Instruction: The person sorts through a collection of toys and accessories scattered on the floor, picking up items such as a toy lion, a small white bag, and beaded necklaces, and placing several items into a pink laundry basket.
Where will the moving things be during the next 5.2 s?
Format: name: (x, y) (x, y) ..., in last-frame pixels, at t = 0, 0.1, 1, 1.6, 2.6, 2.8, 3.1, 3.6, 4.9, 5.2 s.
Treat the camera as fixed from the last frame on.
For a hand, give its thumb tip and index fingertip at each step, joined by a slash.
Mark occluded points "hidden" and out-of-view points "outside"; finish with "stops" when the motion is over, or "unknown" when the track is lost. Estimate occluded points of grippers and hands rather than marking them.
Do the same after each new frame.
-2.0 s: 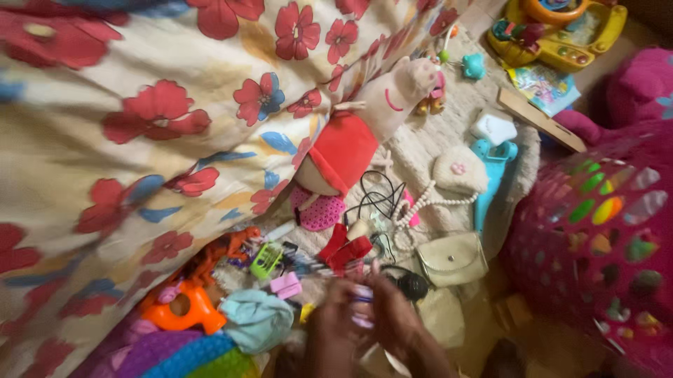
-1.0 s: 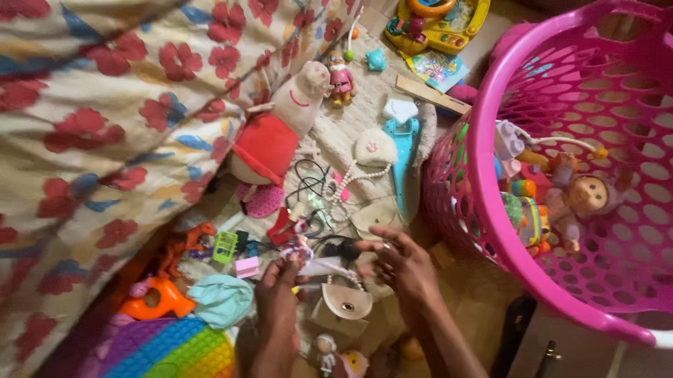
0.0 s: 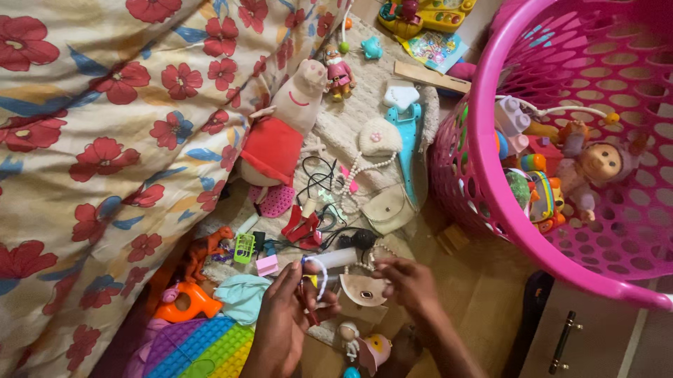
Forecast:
bunch of beaded necklaces and bracelets: (313, 281) (323, 281) (379, 245) (378, 238) (381, 242) (384, 241) (383, 248) (370, 261) (354, 228) (349, 223)
left hand: (291, 263)/(315, 271) (297, 263)/(324, 272) (247, 292)/(256, 289) (265, 295)/(255, 304) (358, 233)/(381, 253) (361, 255)/(372, 268) (349, 268)/(354, 275) (342, 252)/(347, 273) (345, 212)/(342, 228) (302, 201)/(303, 219)
right hand: (384, 267)/(378, 264) (368, 267)/(366, 267) (442, 212)/(431, 207) (444, 199)/(433, 197) (423, 197)/(395, 186) (442, 184)/(416, 172) (454, 189)/(432, 178) (439, 218)/(430, 209) (357, 246)/(354, 248) (382, 244)/(384, 258)

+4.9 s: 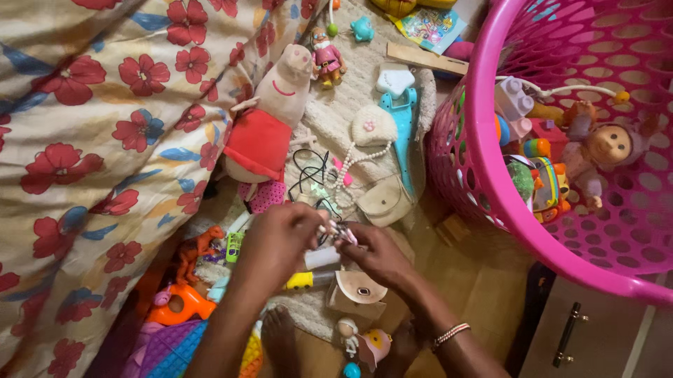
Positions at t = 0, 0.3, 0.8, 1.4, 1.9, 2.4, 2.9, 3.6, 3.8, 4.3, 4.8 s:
bunch of beaded necklaces and bracelets: (336, 229) (333, 222) (379, 236) (361, 260) (341, 276) (342, 272) (353, 258) (344, 271) (343, 284) (359, 279) (361, 291)
left hand: (323, 214)/(322, 230) (278, 202)/(281, 221) (306, 227)/(307, 228) (369, 329)/(363, 316) (321, 260)/(343, 281) (309, 232)/(336, 233) (321, 235)/(327, 234) (341, 231)/(357, 235) (340, 233)/(348, 238) (356, 233)/(375, 261) (351, 241)/(391, 286)
right hand: (342, 247)/(340, 248) (369, 243)/(372, 257) (379, 235)/(366, 255) (364, 246)/(366, 257) (340, 300)/(334, 294) (358, 313)/(353, 303) (383, 276)/(385, 260) (359, 315)/(352, 299) (363, 317)/(356, 302) (377, 260)/(377, 247) (389, 238)/(378, 235)

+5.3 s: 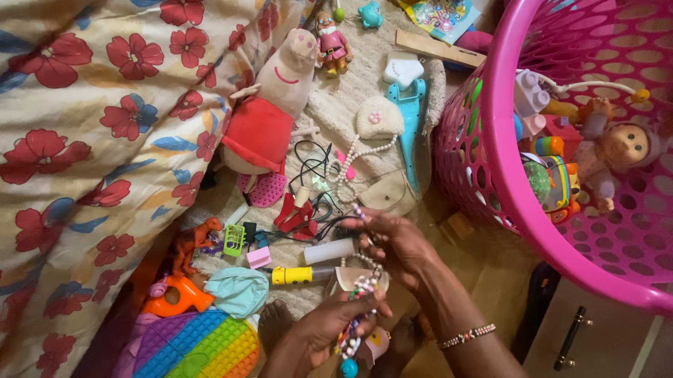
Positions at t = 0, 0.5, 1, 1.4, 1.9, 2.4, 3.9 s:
bunch of beaded necklaces and bracelets: (361, 294) (365, 237) (363, 246) (363, 276) (328, 250) (315, 256) (322, 307)
small cream flap purse: (388, 194) (388, 194) (388, 194) (388, 194) (388, 194) (388, 194) (362, 253)
left hand: (382, 293)/(387, 316) (338, 224)/(379, 246) (355, 222)/(371, 243) (355, 236)/(368, 279) (316, 207)/(325, 226) (318, 222)/(325, 231) (350, 254)/(342, 269)
right hand: (368, 218)/(355, 209) (352, 276)/(347, 243) (387, 234)/(378, 227) (376, 220)/(354, 224) (394, 209)/(387, 206) (402, 208)/(412, 190) (395, 231)/(389, 236)

